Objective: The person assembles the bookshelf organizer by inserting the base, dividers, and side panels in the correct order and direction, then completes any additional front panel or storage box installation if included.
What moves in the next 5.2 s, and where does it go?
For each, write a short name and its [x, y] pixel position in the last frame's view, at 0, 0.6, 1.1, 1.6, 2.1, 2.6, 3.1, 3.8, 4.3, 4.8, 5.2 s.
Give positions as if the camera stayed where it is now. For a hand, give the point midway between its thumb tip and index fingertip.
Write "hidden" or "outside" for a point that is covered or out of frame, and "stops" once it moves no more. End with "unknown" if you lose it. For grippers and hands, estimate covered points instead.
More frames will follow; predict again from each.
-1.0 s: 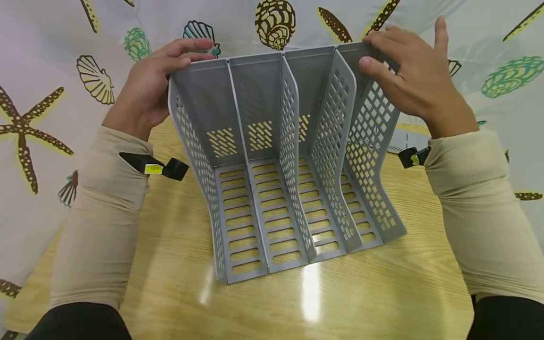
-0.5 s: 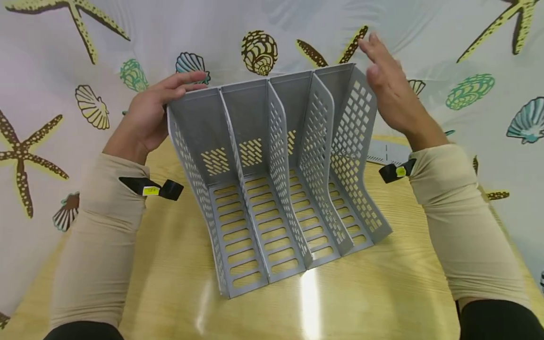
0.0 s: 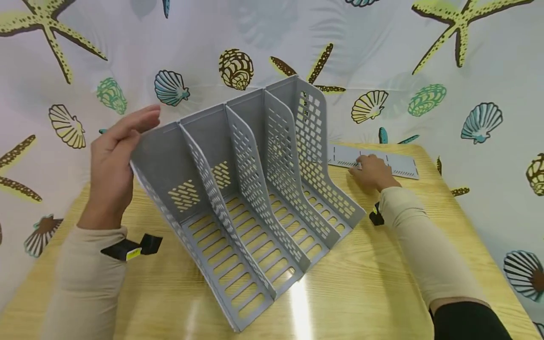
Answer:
gray slotted plastic file organizer: [251, 196] [231, 214] [226, 206] [251, 185] [252, 186] [261, 183] [259, 179] [258, 178] [258, 178] [257, 176] [253, 174]
long gray plastic front panel: [372, 161] [376, 170] [380, 173] [382, 198] [366, 193] [362, 183] [347, 177] [342, 177] [343, 179] [338, 175] [331, 173]
left hand: [157, 123] [116, 213] [103, 207] [180, 177] [201, 164] [209, 166] stops
right hand: [349, 163] [340, 162] [342, 175] [380, 184] [361, 178] [354, 172] [347, 173] [344, 174] [345, 182] stops

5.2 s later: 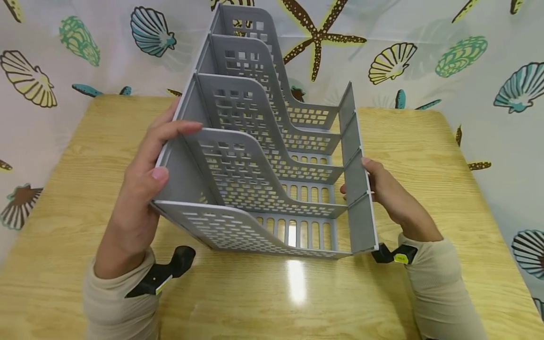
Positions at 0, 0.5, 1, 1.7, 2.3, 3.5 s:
gray slotted plastic file organizer: [252, 155] [256, 157] [254, 155] [254, 152] [258, 158] [285, 149]
long gray plastic front panel: [357, 166] [350, 172] [349, 174] [343, 176] [343, 178] [291, 243]
left hand: [195, 142] [196, 145] [197, 144] [194, 141] [178, 145] [211, 153]
right hand: [355, 157] [350, 155] [347, 141] [339, 149] [335, 144] unknown

